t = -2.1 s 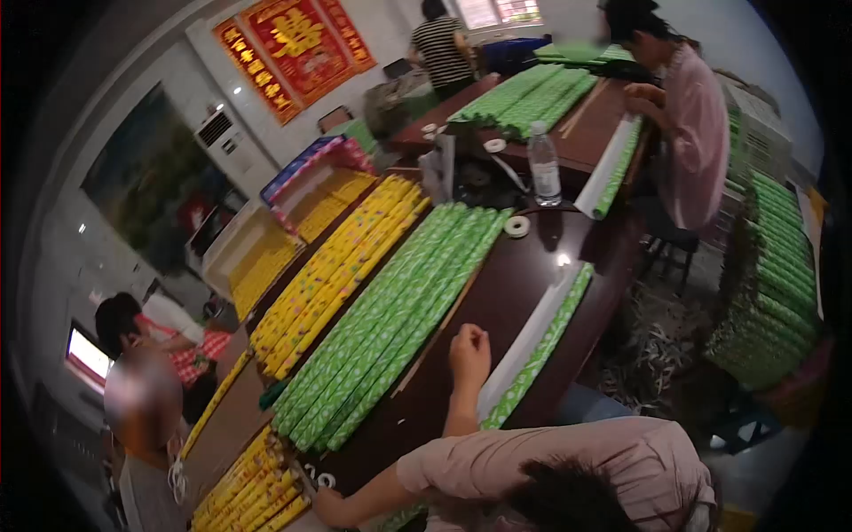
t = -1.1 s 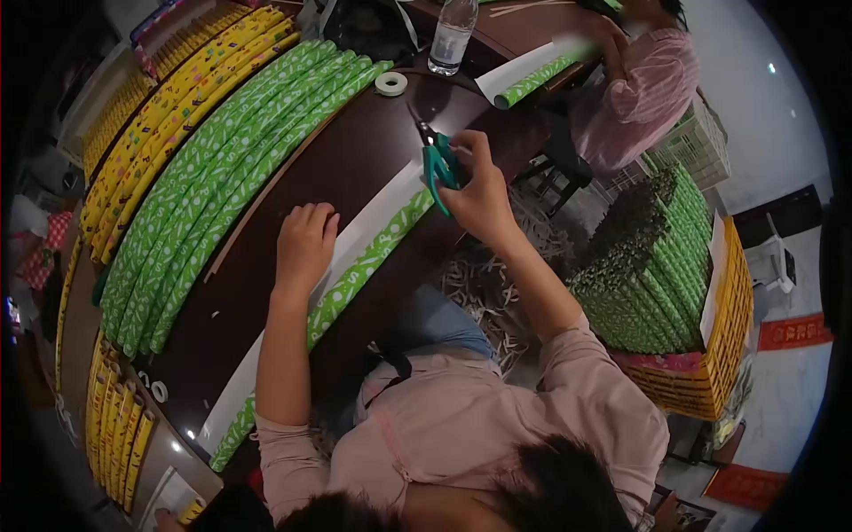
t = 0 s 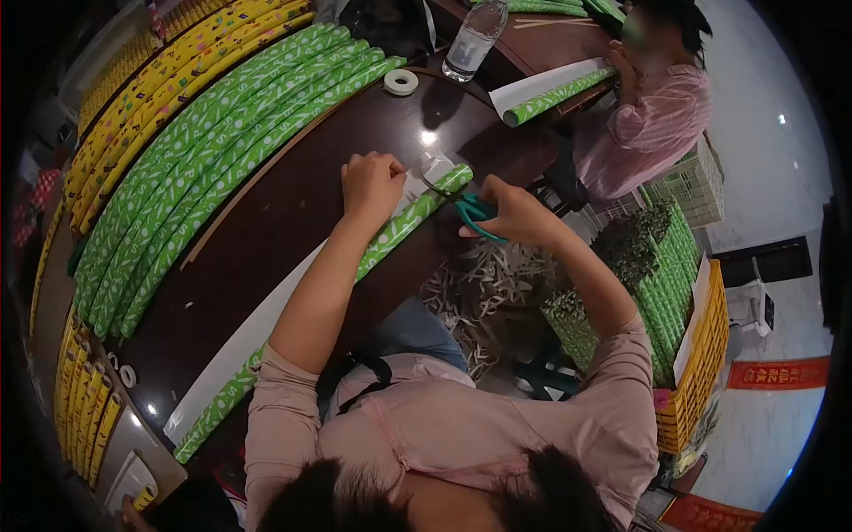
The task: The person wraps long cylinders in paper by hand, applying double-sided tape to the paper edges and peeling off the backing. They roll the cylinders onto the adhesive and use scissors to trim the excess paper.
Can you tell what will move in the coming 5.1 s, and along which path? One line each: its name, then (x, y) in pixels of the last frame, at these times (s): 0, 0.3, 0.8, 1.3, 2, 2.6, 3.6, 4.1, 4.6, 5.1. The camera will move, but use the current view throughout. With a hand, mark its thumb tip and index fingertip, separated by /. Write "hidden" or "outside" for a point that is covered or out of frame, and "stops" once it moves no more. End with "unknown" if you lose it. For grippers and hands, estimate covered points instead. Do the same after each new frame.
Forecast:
teal-handled scissors: (465, 207) (467, 196) (461, 184) (448, 186) (466, 176) (247, 233) (146, 409) stops
small white paper scrap: hidden hidden hidden hidden hidden hidden hidden hidden (209, 452) (511, 241)
right hand: (464, 232)/(488, 200) (462, 218)/(493, 190) (450, 205)/(494, 191) (444, 211)/(480, 186) (455, 178)/(470, 199) (235, 257)/(232, 231) (128, 447)/(118, 452) (120, 438)/(120, 437) (202, 481)/(193, 475) (532, 211)/(537, 217)

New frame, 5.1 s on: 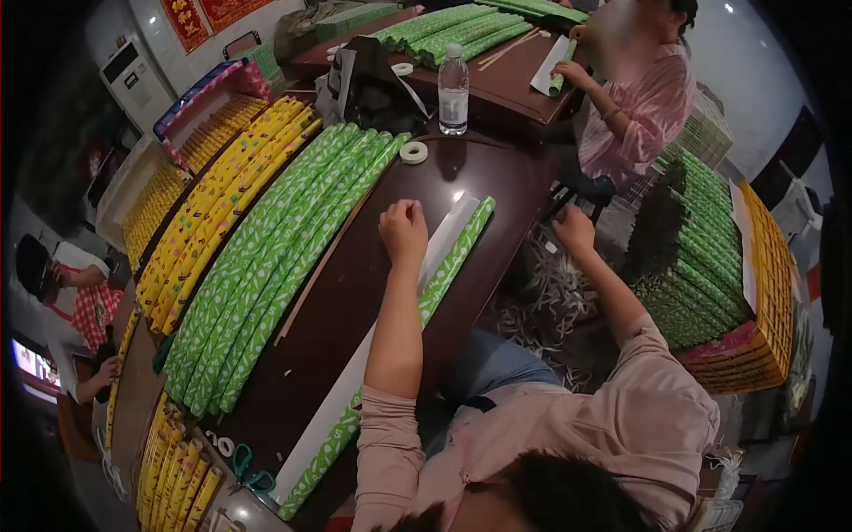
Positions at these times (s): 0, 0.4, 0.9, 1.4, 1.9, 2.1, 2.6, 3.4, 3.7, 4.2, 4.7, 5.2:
white double-sided tape roll: (413, 152) (410, 147) (380, 173) (396, 195) (387, 195) stops
left hand: (416, 204)/(415, 209) (415, 202)/(416, 203) (415, 204)/(375, 185) (411, 201)/(377, 171) (409, 200)/(374, 180) (406, 199)/(372, 179) (408, 202)/(375, 180) (405, 203)/(377, 179) stops
right hand: (557, 215)/(565, 218) (409, 160)/(410, 153) (370, 163)/(379, 182) (382, 172)/(385, 190) (395, 183)/(384, 191) (393, 182)/(386, 190) (393, 183)/(385, 192) (398, 184)/(388, 192) (397, 191)/(386, 195) (396, 187)/(381, 195) (396, 186)/(385, 194) (406, 191)/(379, 196)

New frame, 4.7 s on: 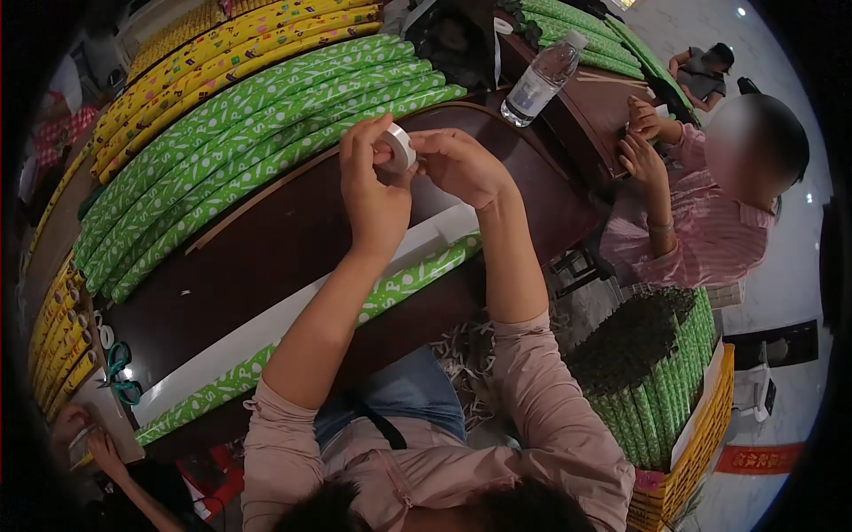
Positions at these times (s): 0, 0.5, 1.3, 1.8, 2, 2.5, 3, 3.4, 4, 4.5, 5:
cylinder in green patterned paper: (304, 332) (304, 332) (304, 332) (262, 361) (248, 374) (268, 363) (299, 349) (344, 307) (379, 277) (387, 270) (392, 260)
white double-sided tape roll: (395, 149) (394, 149) (455, 188) (481, 176) (481, 176) (478, 178) (482, 181) (493, 179) (512, 192) (502, 202) (501, 213)
left hand: (410, 169)/(391, 119) (408, 168)/(389, 121) (402, 155)/(381, 125) (320, 357)/(313, 318) (290, 374)/(267, 340) (317, 353)/(306, 323) (331, 351)/(323, 310) (460, 269)/(459, 240) (462, 264)/(460, 240) (460, 264)/(461, 239) (476, 242)/(459, 224)
right hand: (417, 143)/(398, 145) (426, 157)/(388, 143) (454, 213)/(460, 196) (473, 196)/(475, 189) (471, 190)/(473, 182) (476, 186)/(470, 185) (486, 181)/(475, 182) (502, 178)/(491, 182) (503, 198)/(499, 188) (491, 205)/(487, 201) (492, 216)/(486, 210)

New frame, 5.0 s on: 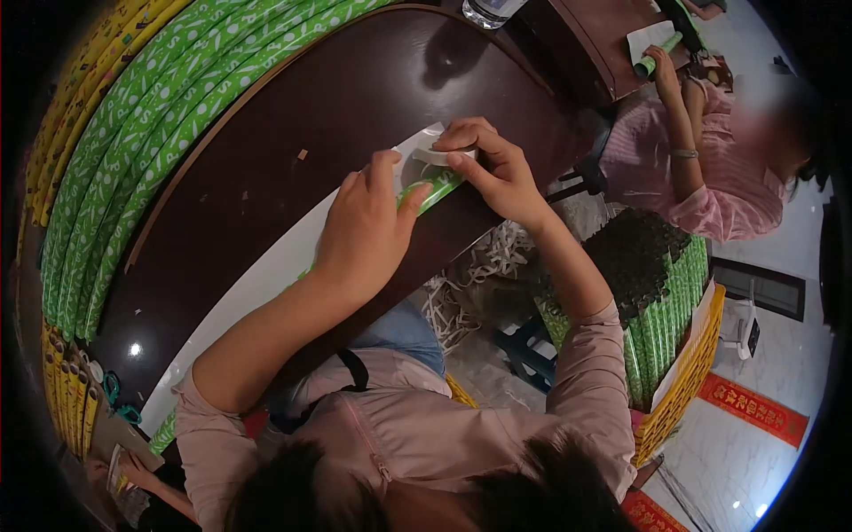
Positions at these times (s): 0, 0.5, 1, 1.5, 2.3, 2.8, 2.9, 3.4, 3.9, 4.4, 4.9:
white double-sided tape roll: (459, 154) (461, 163) (481, 144) (494, 143) (477, 125) (479, 128) (477, 129) (463, 126) (467, 123) (463, 120) hidden
left hand: (426, 199)/(402, 175) (415, 177)/(407, 168) (395, 166)/(391, 166) (395, 166)/(389, 165) (392, 159)/(385, 158) (393, 158)/(385, 157) (393, 158)/(385, 157) (396, 156)/(385, 158) (394, 158)/(385, 162) (392, 158)/(383, 162) (402, 167)/(399, 162)
right hand: (447, 161)/(439, 151) (447, 169)/(438, 159) (450, 150)/(458, 130) (479, 144)/(472, 124) (449, 131)/(462, 119) (450, 130)/(465, 120) (449, 130)/(464, 120) (444, 128)/(456, 116) stops

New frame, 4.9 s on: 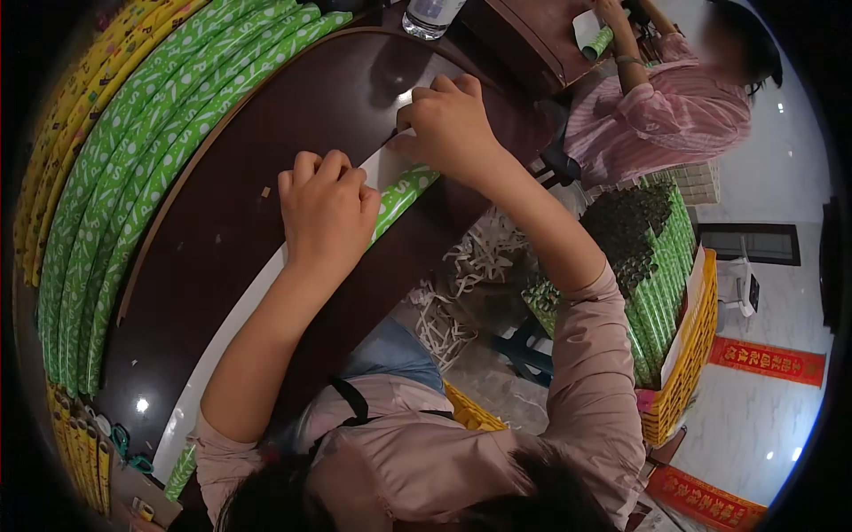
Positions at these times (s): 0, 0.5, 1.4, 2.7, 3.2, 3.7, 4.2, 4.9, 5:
cylinder in green patterned paper: (281, 305) (281, 305) (281, 305) (281, 305) (281, 305) (246, 328) (245, 338) (254, 347) (256, 353)
white double-sided tape roll: hidden hidden (444, 121) (444, 121) (444, 121) (444, 121) (444, 121) (437, 77) (426, 59)
left hand: (360, 189)/(356, 185) (362, 194)/(359, 183) (362, 176)/(360, 174) (390, 139)/(387, 142) (398, 125)/(385, 130) (378, 315)/(372, 274) (214, 448)/(188, 440) stops
right hand: (400, 142)/(408, 126) (417, 141)/(415, 130) (402, 231)/(394, 202) (428, 147)/(429, 142) (393, 219)/(390, 177) (364, 257)/(361, 233) (374, 257)/(376, 218) (438, 75)/(442, 51) (428, 63)/(432, 42)

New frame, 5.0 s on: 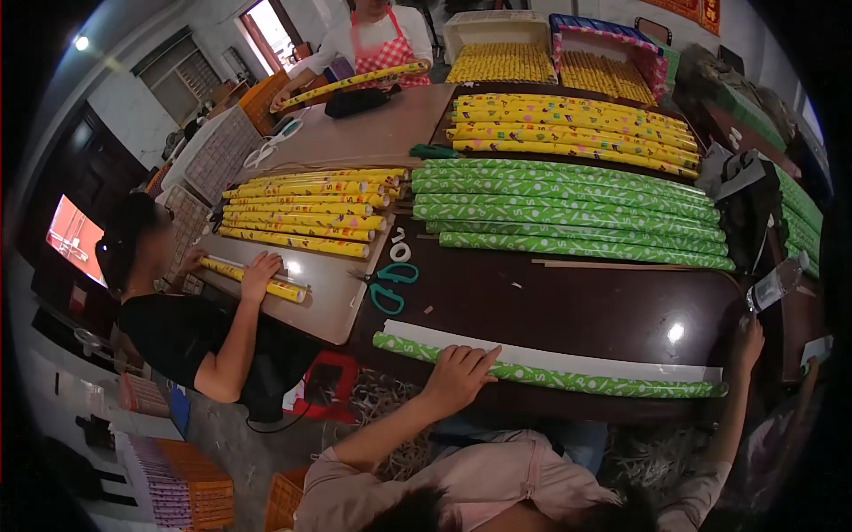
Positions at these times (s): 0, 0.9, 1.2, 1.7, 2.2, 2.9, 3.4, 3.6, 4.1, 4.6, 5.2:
cylinder in green patterned paper: (549, 376) (575, 374) (583, 369) (584, 372) (563, 378) stops
left hand: (492, 378)/(499, 348) (519, 383)/(525, 367) (528, 381)/(534, 364) (516, 385)/(513, 369) (428, 330)/(417, 310) (423, 332)/(396, 307) (425, 332)/(396, 308) (425, 332)/(397, 308) (424, 333)/(395, 308) (420, 333)/(393, 307) (419, 324)/(395, 299)
right hand: (743, 325)/(751, 314) (444, 340)/(450, 329) (443, 333)/(446, 325) (441, 330)/(438, 323) (435, 330)/(436, 323) (430, 336)/(433, 329) (429, 336)/(434, 331) (430, 334)/(435, 331) (426, 334)/(432, 329) (431, 326)/(434, 323) (437, 317)/(442, 315)

